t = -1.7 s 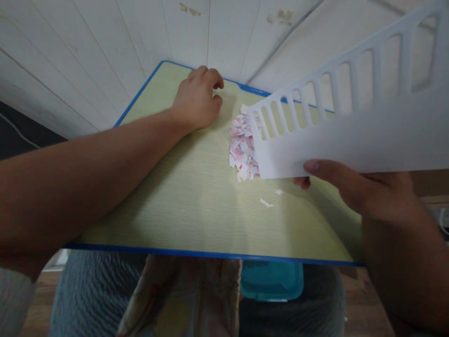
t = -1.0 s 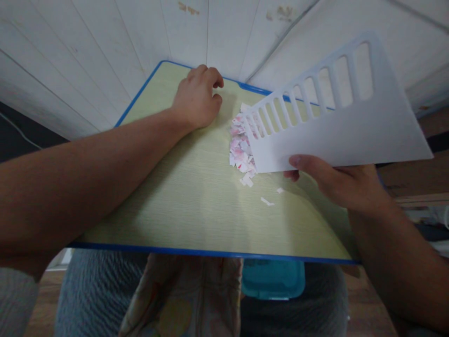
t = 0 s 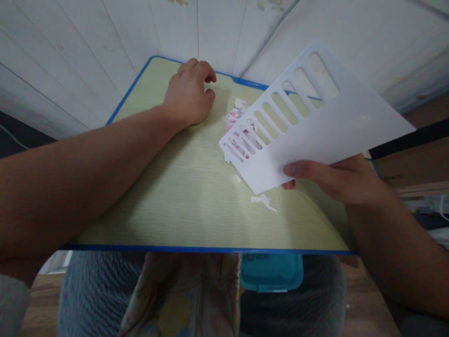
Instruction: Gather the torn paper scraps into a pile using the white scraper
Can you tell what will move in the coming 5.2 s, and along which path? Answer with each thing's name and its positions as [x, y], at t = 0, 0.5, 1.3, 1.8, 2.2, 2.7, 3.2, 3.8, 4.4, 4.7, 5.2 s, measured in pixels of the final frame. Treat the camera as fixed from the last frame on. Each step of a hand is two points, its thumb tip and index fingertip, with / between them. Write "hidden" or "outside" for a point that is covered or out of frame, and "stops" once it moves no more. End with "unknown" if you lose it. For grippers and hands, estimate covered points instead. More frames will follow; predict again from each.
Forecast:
white slotted plastic scraper: [305, 124] [306, 125] [292, 165] [294, 209] [327, 102] [279, 203] [354, 100] [331, 110] [333, 110] [311, 129] [313, 128]
right hand: [274, 172]/[292, 184] [280, 171]/[295, 178] [297, 185]/[283, 165] [311, 228]/[309, 225] [301, 141]/[308, 155] [299, 235]/[302, 231] [295, 138]/[307, 151] [281, 148]/[297, 165] [280, 152]/[290, 174] [270, 166]/[282, 184] [271, 168]/[283, 186]

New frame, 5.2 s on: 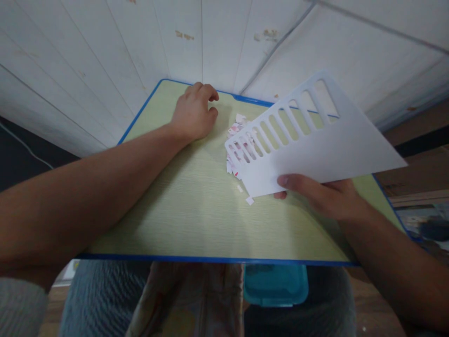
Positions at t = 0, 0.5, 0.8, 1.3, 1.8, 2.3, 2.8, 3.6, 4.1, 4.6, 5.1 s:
white slotted plastic scraper: [307, 142] [313, 136] [307, 143] [281, 186] [275, 195] [300, 148] [292, 144] [279, 176] [344, 113] [332, 160] [307, 155]
left hand: [210, 112]/[220, 103] [210, 110]/[218, 102] [209, 111]/[219, 104] [210, 112]/[220, 101] [213, 111]/[222, 100] [214, 113]/[223, 101] [207, 112]/[219, 100] [207, 110]/[217, 99] [210, 112]/[220, 101] [209, 108]/[213, 103] [184, 149]/[186, 140]
right hand: [271, 179]/[283, 196] [275, 177]/[286, 193] [275, 181]/[285, 195] [280, 225]/[292, 235] [283, 233]/[295, 235] [283, 190]/[294, 193] [267, 188]/[281, 199] [280, 221]/[289, 222] [302, 147]/[308, 163] [292, 166]/[292, 172] [280, 159]/[279, 157]

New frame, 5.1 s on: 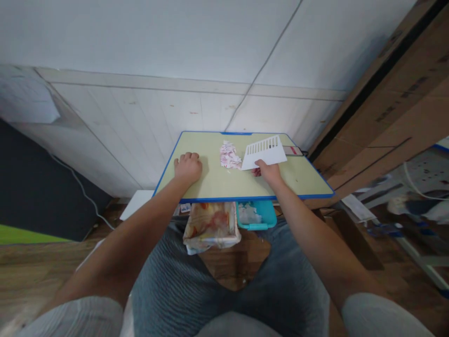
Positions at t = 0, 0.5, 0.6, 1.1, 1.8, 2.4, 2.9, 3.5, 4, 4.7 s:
white slotted plastic scraper: [265, 154] [257, 168] [257, 170] [267, 174] [274, 173] [262, 154] [261, 154] [262, 164] [274, 171] [266, 171]
left hand: [198, 162]/[198, 158] [196, 164]/[197, 162] [197, 165]/[197, 163] [202, 149]/[203, 143] [205, 149]/[209, 141] [209, 147]/[211, 144] [211, 147]/[213, 144] [211, 145]/[214, 141] [213, 142]/[213, 140] [210, 143]/[210, 140]
right hand: [250, 158]/[251, 159] [246, 176]/[247, 185] [245, 180]/[246, 189] [254, 186]/[255, 196] [262, 184]/[265, 194] [246, 165]/[248, 176] [246, 168]/[250, 180] [248, 177]/[255, 190] [263, 182]/[270, 190] [256, 182]/[261, 188]

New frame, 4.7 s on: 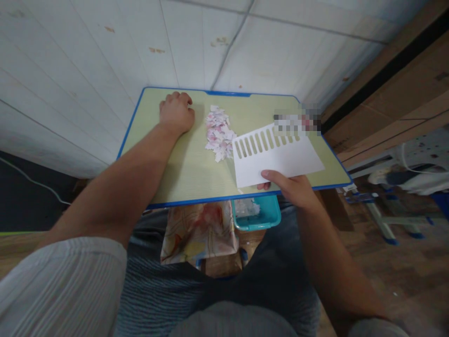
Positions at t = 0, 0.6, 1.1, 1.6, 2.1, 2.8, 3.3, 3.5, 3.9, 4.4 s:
white slotted plastic scraper: [276, 157] [284, 156] [259, 122] [263, 138] [260, 160] [275, 148] [266, 138] [258, 145] [254, 146] [281, 151]
left hand: [189, 109]/[189, 103] [200, 107]/[191, 104] [193, 111]/[196, 108] [184, 138]/[186, 129] [184, 149]/[188, 137] [189, 170]/[189, 155] stops
right hand: [260, 173]/[266, 181] [266, 171]/[274, 182] [240, 142]/[243, 157] [242, 155]/[246, 174] [242, 178]/[246, 195] [252, 162]/[252, 177] [244, 158]/[247, 177] [238, 167]/[242, 182] [237, 172]/[241, 184] [266, 171]/[273, 176]

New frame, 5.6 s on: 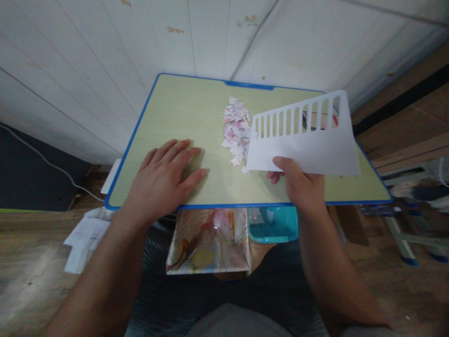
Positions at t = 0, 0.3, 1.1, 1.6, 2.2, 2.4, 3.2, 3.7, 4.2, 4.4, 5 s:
white slotted plastic scraper: [305, 139] [301, 142] [295, 149] [290, 147] [284, 144] [291, 141] [281, 150] [271, 160] [279, 152] [315, 139] [298, 141]
right hand: [273, 161]/[277, 175] [276, 164]/[285, 174] [282, 168]/[291, 168] unknown

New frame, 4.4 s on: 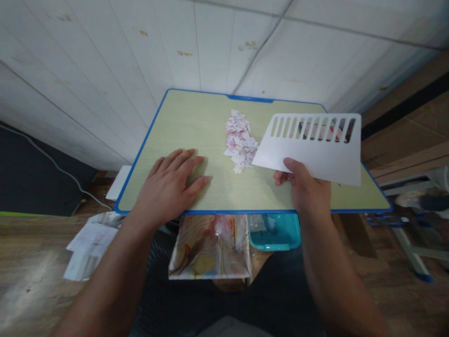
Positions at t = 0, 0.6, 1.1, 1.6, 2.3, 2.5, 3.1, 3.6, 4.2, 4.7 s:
white slotted plastic scraper: [311, 149] [296, 151] [302, 150] [326, 159] [334, 171] [333, 172] [295, 178] [355, 172] [334, 159] [310, 176]
right hand: [280, 161]/[281, 173] [268, 165]/[271, 184] [274, 165]/[275, 184] [292, 172]/[292, 190] [299, 182]/[306, 200] [298, 184]/[304, 202] [268, 197]/[277, 219] [314, 180]/[316, 186] [300, 168]/[297, 181] [278, 191]/[283, 210]

